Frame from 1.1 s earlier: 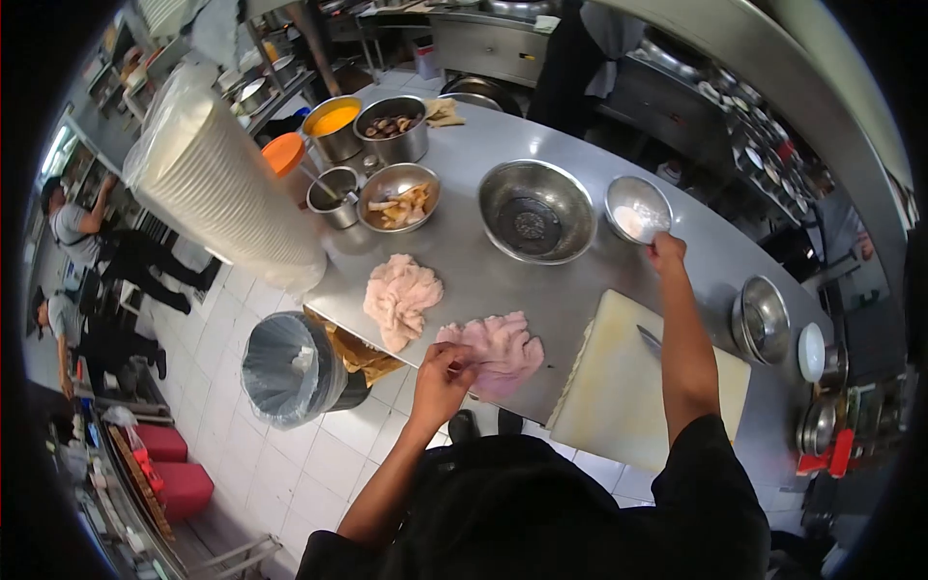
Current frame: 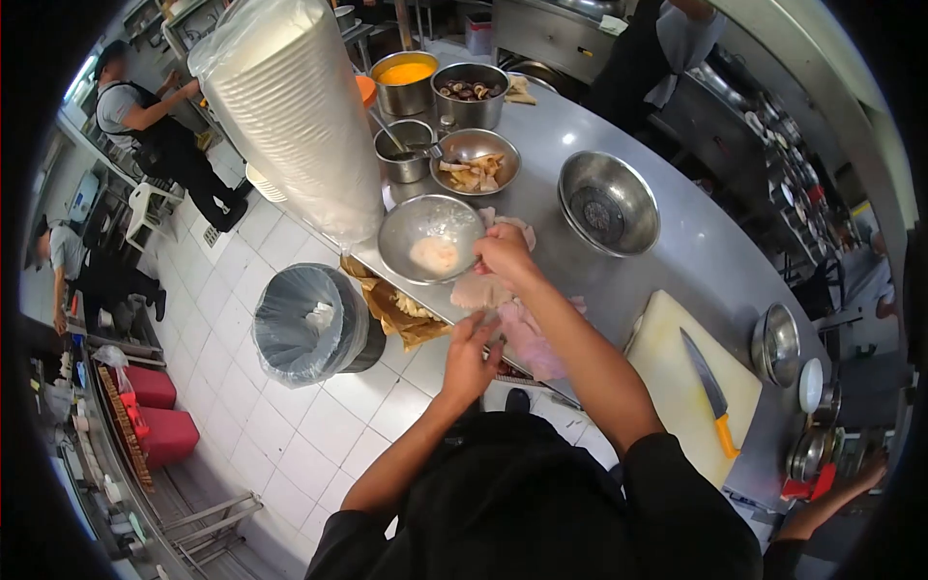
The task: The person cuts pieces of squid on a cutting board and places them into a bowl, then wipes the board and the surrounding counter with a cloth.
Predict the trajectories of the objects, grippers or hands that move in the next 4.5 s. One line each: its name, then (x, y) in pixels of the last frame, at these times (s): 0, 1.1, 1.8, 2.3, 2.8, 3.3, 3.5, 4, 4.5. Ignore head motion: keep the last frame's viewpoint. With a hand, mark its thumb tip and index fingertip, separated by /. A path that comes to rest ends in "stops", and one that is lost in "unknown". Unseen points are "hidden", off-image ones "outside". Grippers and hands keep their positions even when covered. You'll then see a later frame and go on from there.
pink wiping cloth: (534, 341) (725, 258) (618, 140) (661, 269) (611, 264) (460, 386) (411, 432) (642, 317) (688, 250)
left hand: (500, 344)/(497, 319) (503, 338)/(502, 322) (463, 399)/(457, 393) (433, 456)/(425, 451) (405, 546)/(400, 546) (433, 559)/(432, 557) (414, 550)/(410, 548) (374, 491)/(369, 487) (385, 474)/(377, 472)
right hand: (472, 245)/(474, 241) (721, 249)/(719, 246) (624, 161)/(616, 151) (650, 261)/(649, 252) (604, 303)/(596, 280) (430, 423)/(417, 413) (380, 468)/(369, 459) (639, 343)/(637, 314) (673, 226)/(682, 230)

